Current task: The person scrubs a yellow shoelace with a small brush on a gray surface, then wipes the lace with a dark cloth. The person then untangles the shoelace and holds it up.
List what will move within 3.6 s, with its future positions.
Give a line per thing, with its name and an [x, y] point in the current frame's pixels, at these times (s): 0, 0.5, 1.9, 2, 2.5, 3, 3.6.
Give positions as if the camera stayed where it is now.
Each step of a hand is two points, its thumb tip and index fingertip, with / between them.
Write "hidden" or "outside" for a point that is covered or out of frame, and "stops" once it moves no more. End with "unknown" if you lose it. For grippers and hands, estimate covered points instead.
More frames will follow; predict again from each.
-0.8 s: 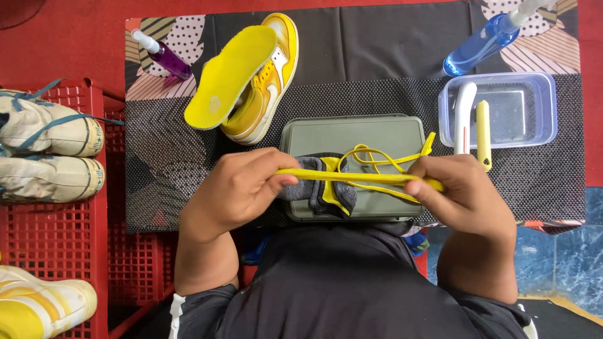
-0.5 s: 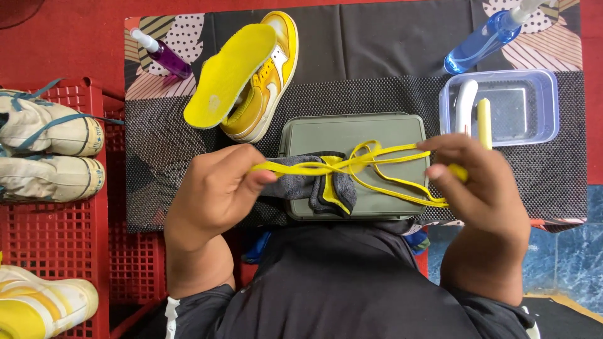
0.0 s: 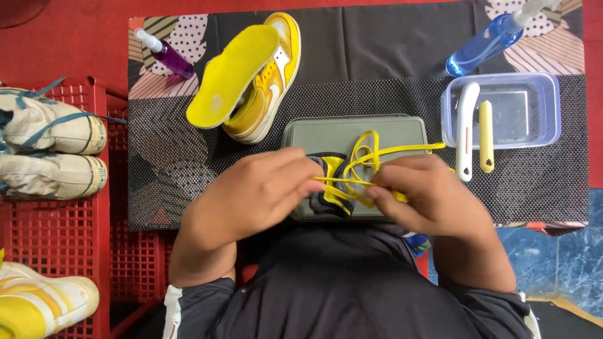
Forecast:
yellow shoelace: [363, 169] [364, 165] [364, 172] [362, 165] [329, 181] [240, 187] [226, 187]
left hand: [318, 185]/[315, 184] [327, 188]/[351, 174] [358, 173]/[384, 154] [362, 167]/[379, 171] [269, 137]/[278, 156] outside/[31, 211] [105, 142]/[107, 168]
right hand: [370, 190]/[377, 198] [342, 192]/[352, 192] [379, 191]/[387, 115] [363, 174]/[372, 99] [329, 224]/[318, 177] [432, 186]/[419, 191] [347, 182]/[343, 151]

